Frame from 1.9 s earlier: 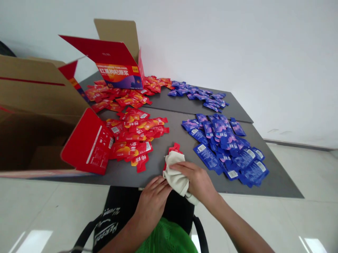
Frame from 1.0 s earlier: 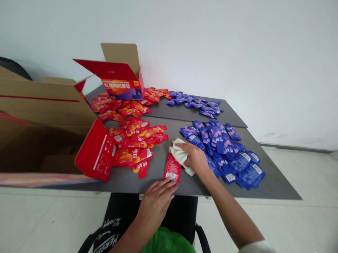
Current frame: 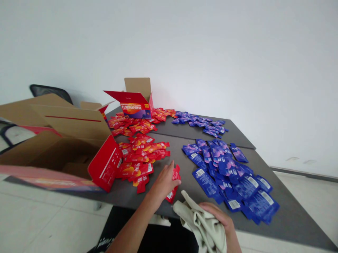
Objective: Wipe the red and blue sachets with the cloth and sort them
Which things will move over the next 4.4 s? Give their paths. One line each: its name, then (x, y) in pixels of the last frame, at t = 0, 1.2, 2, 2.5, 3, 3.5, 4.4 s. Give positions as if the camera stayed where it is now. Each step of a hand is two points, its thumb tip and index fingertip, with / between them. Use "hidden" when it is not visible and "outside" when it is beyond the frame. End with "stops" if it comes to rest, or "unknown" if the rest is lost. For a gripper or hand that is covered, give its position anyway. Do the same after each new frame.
white cloth: (203, 223) (186, 192) (174, 193) (174, 195) (178, 179) (178, 169) (175, 194)
red sachet: (174, 183) (174, 183) (175, 174) (176, 173) (172, 186) (174, 181) (175, 173)
left hand: (177, 179)/(176, 162) (171, 215)/(178, 208) (171, 213)/(177, 209) (171, 213)/(177, 211) (171, 213)/(178, 208) (170, 212)/(178, 207) (171, 212)/(177, 210)
right hand: (202, 222)/(198, 209) (185, 193)/(181, 181) (177, 195)/(167, 185) (180, 193)/(168, 183) (182, 178)/(172, 167) (183, 169)/(174, 160) (181, 196)/(169, 186)

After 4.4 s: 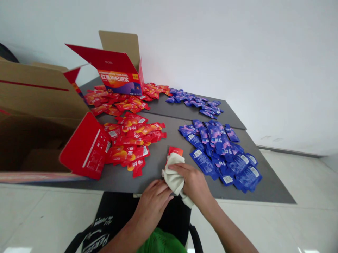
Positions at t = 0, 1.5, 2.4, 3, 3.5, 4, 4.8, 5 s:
white cloth: (175, 176) (177, 152) (205, 198) (205, 182) (174, 161) (172, 179) (177, 154) (178, 171)
red sachet: (174, 155) (173, 163) (178, 152) (173, 166) (168, 169) (174, 157) (170, 166) (166, 170)
left hand: (172, 192)/(177, 189) (171, 193)/(178, 187) (173, 161)/(176, 154) (169, 197)/(175, 186) (168, 194)/(173, 185) stops
right hand: (181, 177)/(168, 169) (182, 153)/(173, 144) (205, 193)/(204, 181) (205, 175)/(205, 165) (177, 161)/(168, 153) (175, 179)/(164, 170) (182, 155)/(173, 146) (179, 169)/(170, 158)

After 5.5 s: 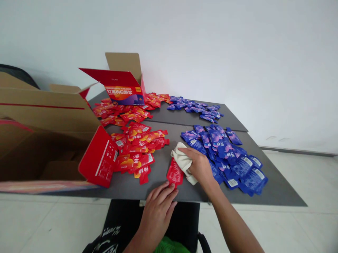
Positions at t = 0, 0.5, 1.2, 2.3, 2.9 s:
white cloth: (183, 160) (183, 157) (183, 165) (181, 165) (209, 199)
left hand: (173, 200)/(179, 191) (172, 199)/(179, 190) (173, 199)/(178, 190) (172, 200)/(179, 191) (177, 179)/(171, 163)
right hand: (186, 159)/(177, 149) (186, 158)/(178, 149) (185, 163)/(176, 153) (183, 165)/(175, 157) (208, 195)/(206, 182)

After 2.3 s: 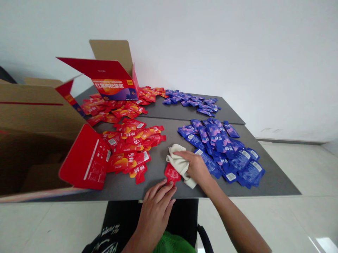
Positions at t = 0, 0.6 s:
white cloth: (179, 162) (208, 196)
red sachet: (172, 171) (176, 165)
left hand: (171, 198)/(177, 189) (175, 177)/(168, 160)
right hand: (181, 162)/(172, 154) (208, 192)/(205, 179)

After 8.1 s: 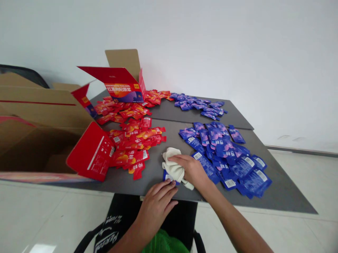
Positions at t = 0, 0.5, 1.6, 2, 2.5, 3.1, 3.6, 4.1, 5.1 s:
white cloth: (174, 166) (173, 180) (172, 183) (176, 165) (175, 156) (175, 157) (173, 160) (174, 173) (204, 201)
blue sachet: (168, 176) (172, 158) (171, 159) (170, 173) (171, 170) (171, 171) (170, 175) (167, 165) (174, 168)
left hand: (176, 200)/(178, 190) (174, 198)/(176, 194) (174, 196)/(175, 194) (174, 196)/(177, 190) (174, 196)/(178, 189) (175, 196)/(178, 189) (175, 196)/(178, 190) (174, 197)/(178, 191) (175, 161)/(169, 148)
right hand: (176, 166)/(167, 159) (177, 180)/(166, 173) (179, 179)/(165, 171) (181, 164)/(169, 155) (181, 156)/(170, 148) (180, 158)/(170, 150) (179, 161)/(168, 153) (180, 173)/(167, 164) (206, 202)/(203, 189)

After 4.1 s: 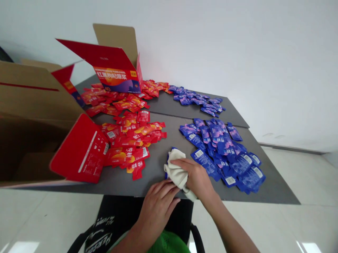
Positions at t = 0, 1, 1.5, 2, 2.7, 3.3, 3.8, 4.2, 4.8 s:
white cloth: (177, 172) (208, 200) (210, 203) (211, 202) (180, 160) (179, 160) (177, 176) (181, 182) (180, 161)
blue sachet: (170, 163) (176, 166) (177, 162) (178, 172) (175, 174) (175, 174) (180, 158) (179, 157) (175, 174)
left hand: (177, 196)/(181, 190) (176, 159)/(170, 145) (181, 154)/(181, 157) (172, 202)/(180, 189) (173, 198)/(182, 196) (173, 197)/(183, 196) (172, 196)/(182, 198) (173, 196)/(181, 200) (173, 196)/(182, 197)
right hand: (183, 171)/(169, 162) (211, 201)/(207, 188) (212, 202)/(208, 189) (213, 200)/(209, 188) (184, 160)/(174, 153) (184, 161)/(174, 153) (180, 176)/(169, 168) (183, 181)/(172, 171) (184, 162)/(174, 152)

